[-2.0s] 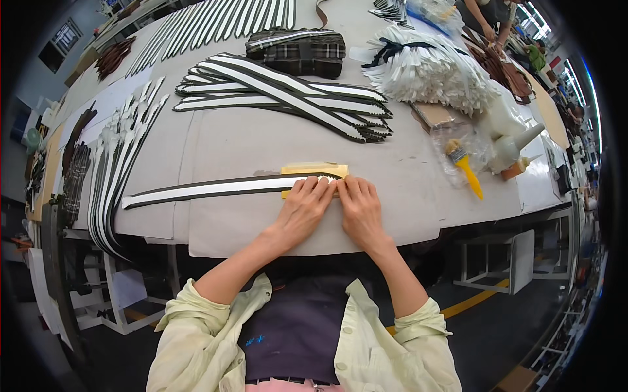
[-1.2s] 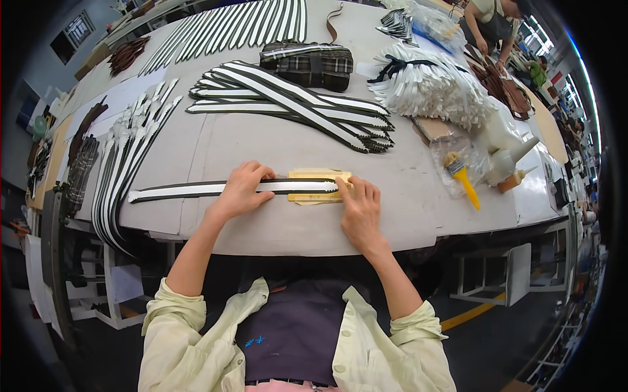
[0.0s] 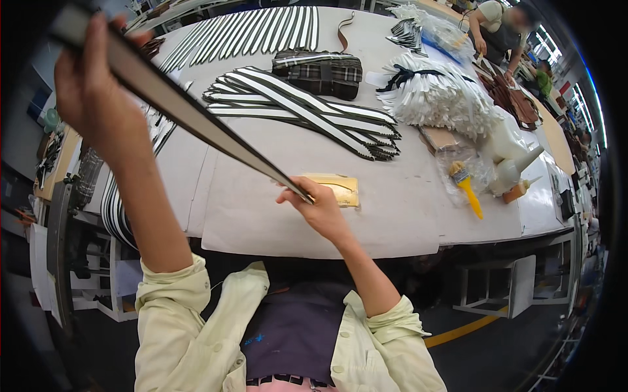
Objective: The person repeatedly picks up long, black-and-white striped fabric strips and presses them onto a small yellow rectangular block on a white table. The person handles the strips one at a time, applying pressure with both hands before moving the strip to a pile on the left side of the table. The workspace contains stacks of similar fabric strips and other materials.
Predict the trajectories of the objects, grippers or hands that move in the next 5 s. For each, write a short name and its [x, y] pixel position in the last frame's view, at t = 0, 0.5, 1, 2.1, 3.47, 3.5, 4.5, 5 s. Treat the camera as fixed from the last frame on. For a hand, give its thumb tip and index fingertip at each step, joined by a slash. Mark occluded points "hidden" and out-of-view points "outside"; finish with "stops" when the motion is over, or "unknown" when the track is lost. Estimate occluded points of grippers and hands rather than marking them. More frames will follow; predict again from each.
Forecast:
black-edged white fabric strip: [201, 122] [243, 178] [253, 181] [252, 184] stops
left hand: [99, 28]/[102, 24] [313, 183]/[308, 164] [331, 186]/[329, 181] [315, 196]/[321, 184] [329, 194]/[341, 186] [328, 195]/[341, 186] [317, 201]/[329, 185] [322, 200]/[333, 186]
right hand: [282, 200]/[283, 185] [335, 193]/[333, 202] [348, 222]/[346, 200] [345, 216]/[348, 196] [346, 209]/[346, 199] [346, 211]/[347, 199] [342, 214]/[343, 202] [342, 211]/[341, 198]

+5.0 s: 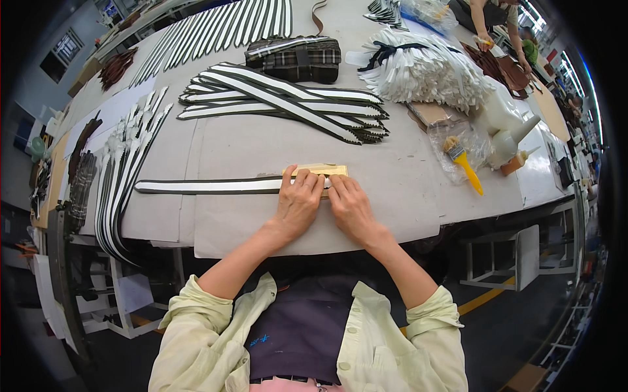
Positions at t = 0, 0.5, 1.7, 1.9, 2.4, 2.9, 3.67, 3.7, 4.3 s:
black-edged white fabric strip: [234, 185] [233, 185] [233, 185] [232, 186] [235, 186] [235, 185] [220, 187] [222, 186] [299, 85]
left hand: [312, 192]/[322, 176] [303, 213]/[317, 190] [313, 207]/[329, 185] [315, 207]/[330, 184] [320, 204]/[331, 183] [307, 207]/[321, 188] [289, 193]/[288, 179] [288, 194]/[288, 179] [204, 124]/[205, 106]
right hand: [335, 201]/[332, 187] [332, 186]/[335, 185] [334, 179]/[339, 178] [333, 179]/[337, 177] [354, 202]/[342, 184] [349, 199]/[343, 183] [325, 185]/[318, 175] [326, 184]/[318, 174] [359, 109]/[356, 100]

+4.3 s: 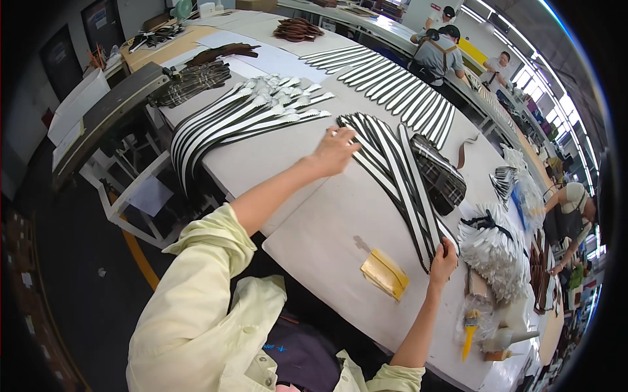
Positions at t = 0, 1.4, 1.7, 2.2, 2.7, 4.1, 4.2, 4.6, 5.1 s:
black-edged white fabric strip: hidden [257, 201] [238, 273] [326, 212] [337, 224] [339, 231] [340, 230] [335, 231] [333, 230]
left hand: [344, 158]/[356, 147] [244, 217]/[246, 209] [248, 294]/[255, 270] [343, 246]/[366, 217] [385, 269]/[384, 264] [372, 271]/[386, 266] [371, 269]/[385, 266] [358, 266]/[374, 262] [387, 275]/[396, 269]
right hand: [441, 246]/[444, 239] [347, 293]/[351, 279] [342, 277]/[339, 273] [374, 257]/[369, 253] [380, 303]/[394, 291] [379, 296]/[396, 285] [378, 296]/[395, 285] [380, 292]/[393, 284] [383, 289]/[391, 284]

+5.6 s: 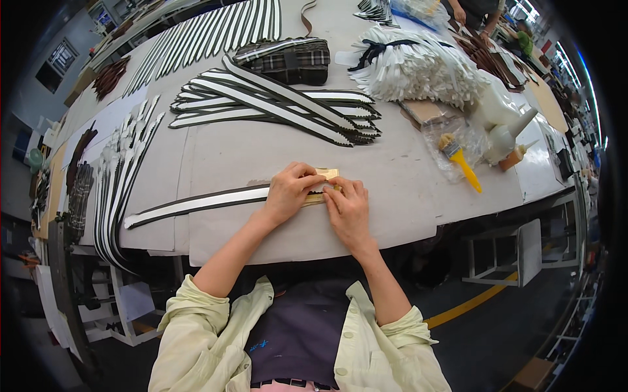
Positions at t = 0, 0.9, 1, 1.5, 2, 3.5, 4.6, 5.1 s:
left hand: [311, 185]/[323, 178] [306, 197]/[316, 178] [307, 198]/[317, 180] [300, 199]/[311, 180] [307, 197]/[316, 179] [309, 213]/[321, 189] stops
right hand: [326, 196]/[326, 190] [329, 209]/[327, 188] [330, 209]/[327, 189] [331, 208]/[327, 192] [329, 201]/[325, 189] [326, 184]/[328, 181] [337, 205]/[334, 188] [335, 209]/[328, 189]

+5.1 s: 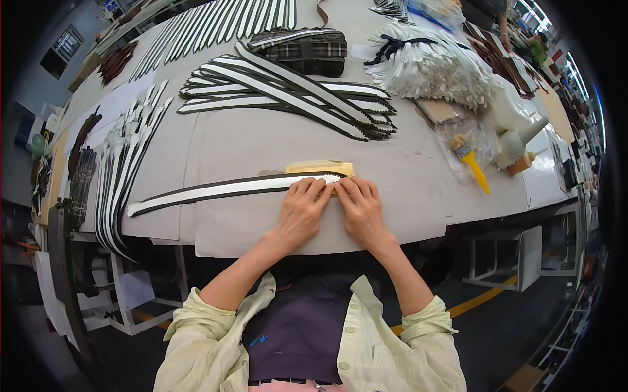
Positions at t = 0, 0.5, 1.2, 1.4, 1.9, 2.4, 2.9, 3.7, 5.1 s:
black-edged white fabric strip: [234, 187] [232, 188] [232, 189] [237, 194] [189, 149] [235, 178] [244, 179] [245, 183] [236, 185]
left hand: [317, 207]/[331, 184] [320, 205]/[332, 184] [274, 190]/[271, 171] [289, 183]/[286, 170] [71, 112]/[73, 114] [317, 178]/[314, 166] [317, 176]/[316, 168] [318, 190]/[318, 168] [327, 175]/[331, 168]
right hand: [346, 204]/[341, 183] [348, 202]/[343, 182] [365, 182]/[359, 174] [357, 188]/[358, 174] [312, 197]/[307, 196] [335, 185]/[335, 192] [341, 211]/[337, 187] [338, 206]/[340, 182] [339, 188]/[342, 188]

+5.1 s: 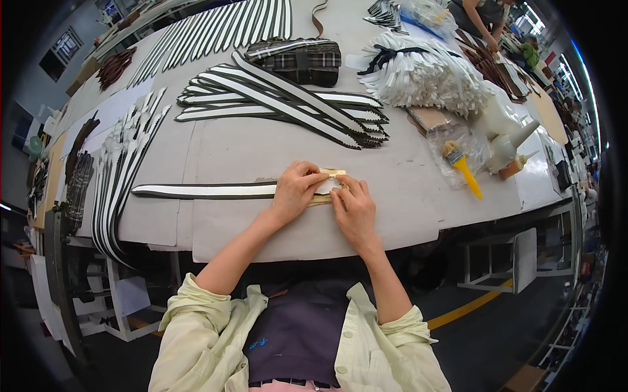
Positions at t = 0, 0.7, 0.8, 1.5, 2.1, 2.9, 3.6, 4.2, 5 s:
left hand: [321, 182]/[325, 175] [316, 192]/[330, 178] [316, 192]/[330, 178] [316, 196]/[326, 180] [308, 198]/[316, 179] [295, 203]/[305, 186] [319, 218]/[318, 191] [322, 220]/[323, 194] [328, 221]/[329, 192]
right hand: [333, 194]/[336, 195] [339, 207]/[337, 189] [339, 207]/[336, 189] [337, 210]/[333, 190] [333, 209]/[330, 196] [328, 196]/[332, 191] [325, 190]/[330, 188] [329, 187]/[334, 185] [327, 183]/[334, 178]

